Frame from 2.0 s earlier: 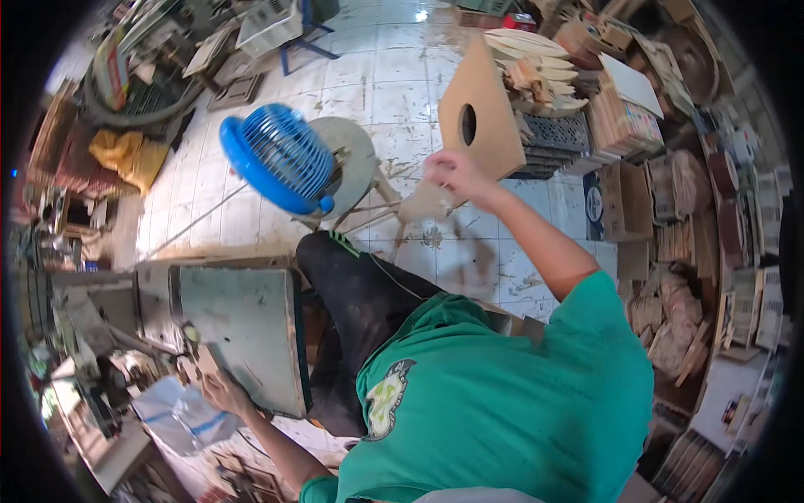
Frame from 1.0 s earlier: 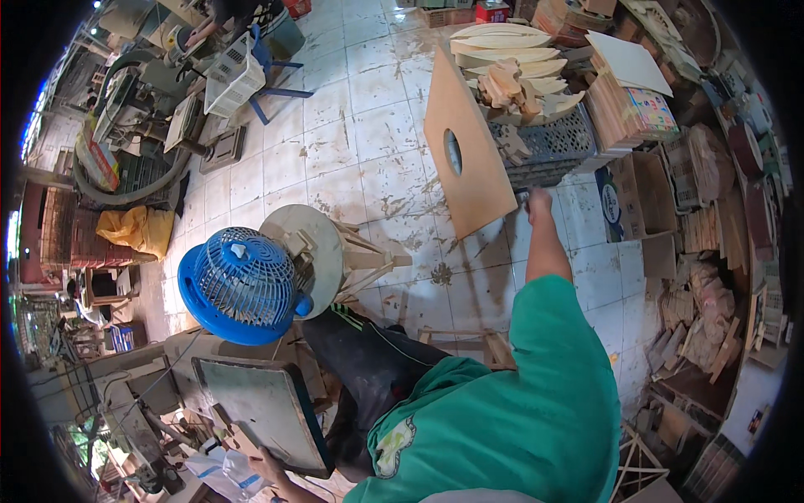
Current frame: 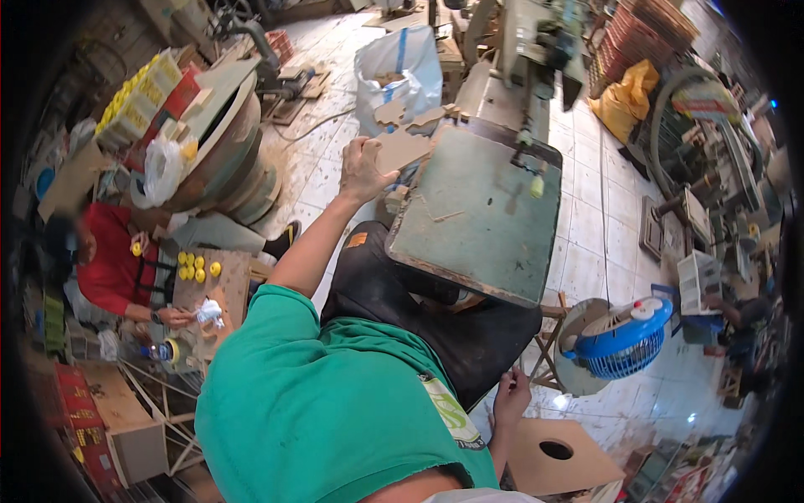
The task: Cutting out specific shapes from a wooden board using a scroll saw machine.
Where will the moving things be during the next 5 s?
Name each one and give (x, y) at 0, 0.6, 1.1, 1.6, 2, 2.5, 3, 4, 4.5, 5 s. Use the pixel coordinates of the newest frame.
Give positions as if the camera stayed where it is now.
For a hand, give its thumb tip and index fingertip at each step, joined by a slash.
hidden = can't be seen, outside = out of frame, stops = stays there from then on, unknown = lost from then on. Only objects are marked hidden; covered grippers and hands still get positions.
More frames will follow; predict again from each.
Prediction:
large wooden board with round hole: (559, 458) (559, 458) (559, 458) (559, 458) (559, 458) (559, 458) (559, 458) (546, 446) (543, 459) (564, 452)
bunch of wood offcuts: (404, 142) (409, 161) (391, 113) (383, 66) (384, 77) hidden hidden hidden hidden hidden
left hand: (392, 173)/(378, 142) (399, 181)/(384, 162) (366, 112)/(376, 127) (388, 70)/(375, 52) (401, 94)/(399, 87) (379, 114)/(373, 116) (330, 223)/(329, 235) (332, 223)/(326, 229) (343, 211)/(339, 215) (347, 165)/(346, 169)
right hand: (504, 376)/(511, 368) (496, 260)/(498, 251) (481, 255)/(481, 246) (475, 261)/(477, 253) (474, 265)/(478, 257) (469, 249)/(472, 246) (502, 363)/(506, 365) (505, 474)/(504, 483) (502, 491)/(500, 498) (538, 471)/(542, 482)

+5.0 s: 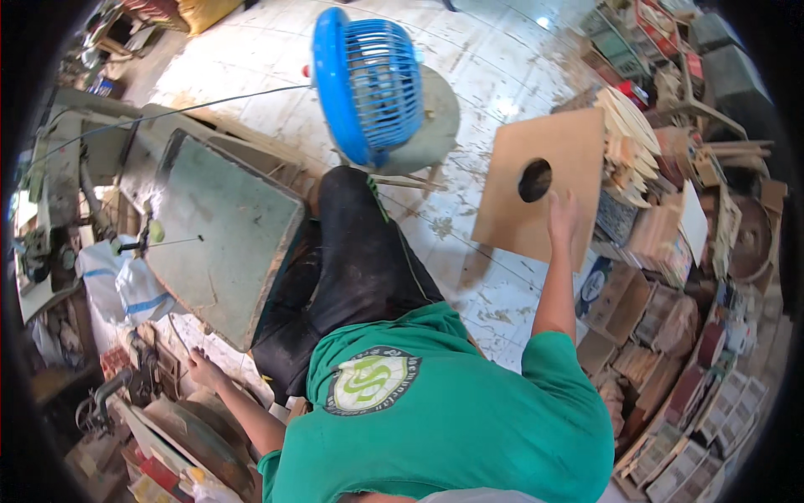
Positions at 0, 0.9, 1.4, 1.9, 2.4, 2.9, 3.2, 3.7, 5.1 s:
large wooden board with round hole: (540, 182) (540, 182) (540, 182) (540, 182) (540, 182) (540, 182) (540, 182) (540, 182) (516, 158)
blue desk fan: (367, 88) (355, 62) (347, 73) (322, 1) outside outside outside outside outside
round-topped wooden stool: (425, 132) (388, 140) (347, 131) (367, 65) (330, 39) (320, 38) (323, 37) (324, 40) (311, 39)
left hand: (192, 349)/(196, 347) (316, 207)/(308, 201) (324, 210)/(316, 204) (323, 208)/(316, 206) (323, 207)/(317, 213) (324, 207)/(317, 213) (325, 210)/(318, 212) (324, 212)/(319, 209) (310, 203)/(305, 201)
right hand: (553, 194)/(569, 190) (453, 90)/(442, 99) (453, 85)/(443, 91) (415, 19)/(407, 25) outside outside outside outside/(361, 5) (537, 178)/(548, 180)

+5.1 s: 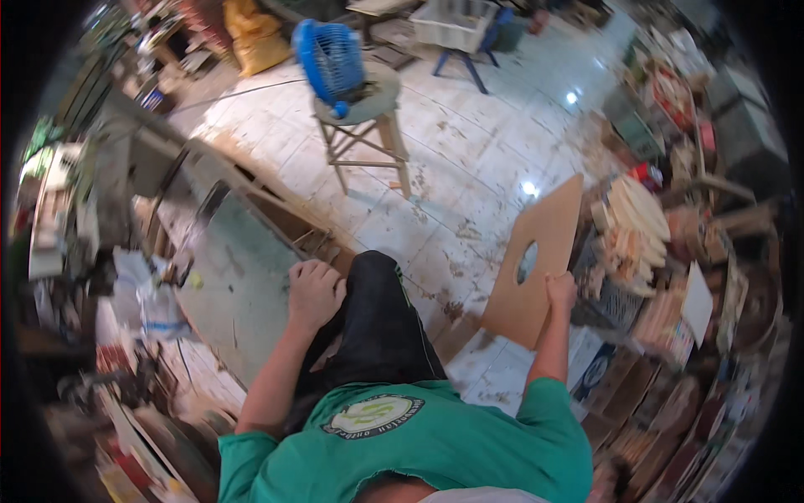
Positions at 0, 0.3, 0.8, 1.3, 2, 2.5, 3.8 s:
large wooden board with round hole: (531, 263) (510, 292) (352, 457) (198, 480) hidden outside (137, 365)
left hand: (343, 282)/(338, 279) (361, 281)/(353, 279) (444, 246)/(429, 183) (241, 439)/(253, 393) (237, 462)/(248, 435) (202, 439)/(221, 412) (134, 430)/(132, 387)
right hand: (551, 279)/(562, 280) (553, 259)/(565, 259) unknown

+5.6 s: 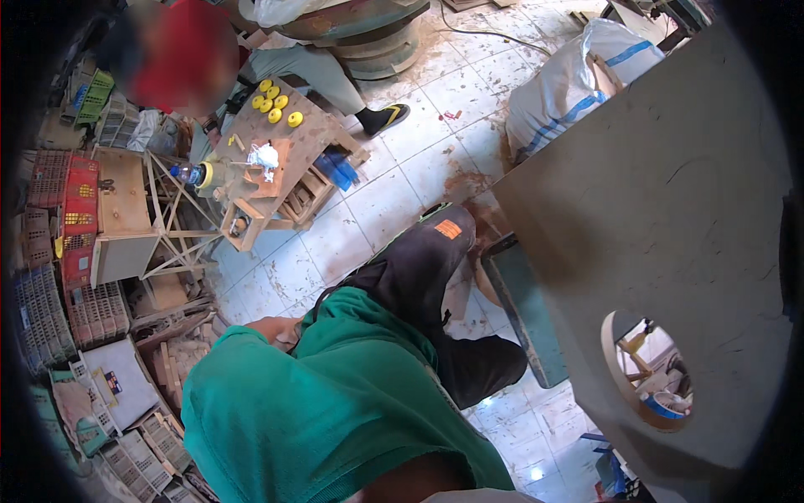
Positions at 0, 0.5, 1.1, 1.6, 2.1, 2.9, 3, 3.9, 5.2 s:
large wooden board with round hole: hidden hidden (661, 348) (569, 374) (466, 357) (464, 344) (464, 345) (465, 339) (483, 368)
left hand: (307, 339)/(319, 330) (252, 311)/(262, 308) (564, 142)/(583, 107) (482, 161)/(495, 149) (401, 205)/(413, 207) (345, 254)/(362, 230) (340, 259)/(357, 231) (342, 268)/(359, 230) (372, 299)/(394, 259)

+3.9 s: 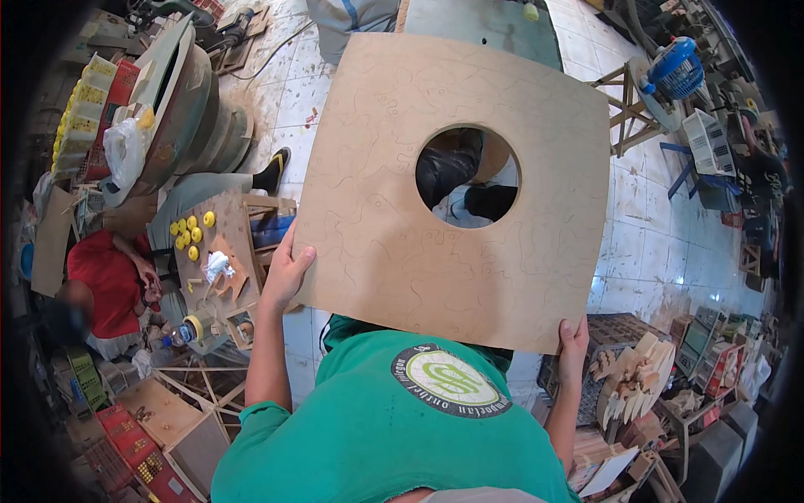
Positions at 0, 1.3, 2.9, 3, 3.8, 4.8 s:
large wooden board with round hole: (461, 185) (505, 189) (518, 176) (514, 177) (513, 173) (519, 162)
left hand: (316, 248)/(306, 217) (357, 238)/(345, 201) (370, 226)/(348, 186) unknown
right hand: (566, 319)/(570, 300) (586, 333)/(601, 314) (602, 313)/(613, 295) (602, 313)/(613, 295) (603, 307)/(613, 290) (607, 298)/(616, 280)

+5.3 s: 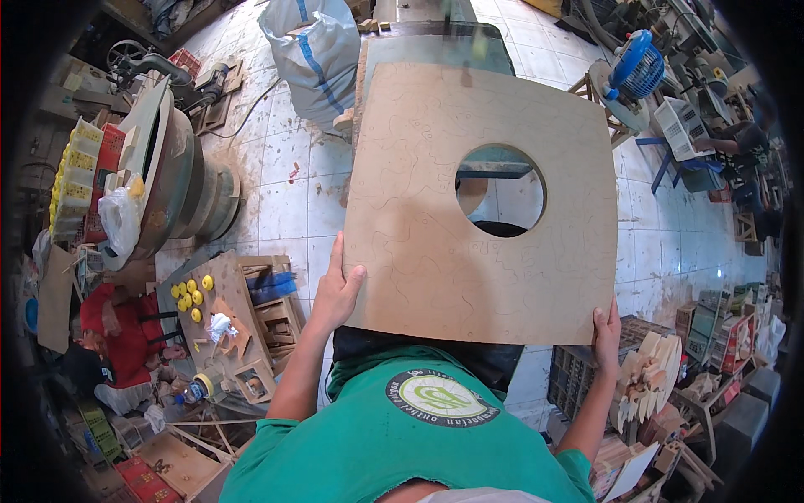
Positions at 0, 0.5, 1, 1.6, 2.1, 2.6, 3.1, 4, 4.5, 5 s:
large wooden board with round hole: (490, 196) (493, 193) (493, 191) (494, 186) (493, 183) (491, 179) (488, 178) (482, 175) (474, 173) (460, 178)
left hand: (361, 267)/(335, 232) (367, 264)/(342, 233) (369, 262)/(343, 234) (367, 257)/(341, 228) (366, 251)/(339, 219) (366, 247)/(339, 214) (358, 239)/(334, 205) (347, 224)/(327, 193) (335, 212)/(321, 182) (304, 196)/(288, 182)
right hand: (598, 308)/(606, 287) (602, 303)/(608, 283) (603, 299)/(608, 279) (603, 295)/(609, 275) (602, 291)/(608, 271) (602, 289)/(607, 270) (596, 291)/(603, 272) (584, 297)/(593, 278) (570, 303)/(581, 285) (541, 318)/(538, 304)

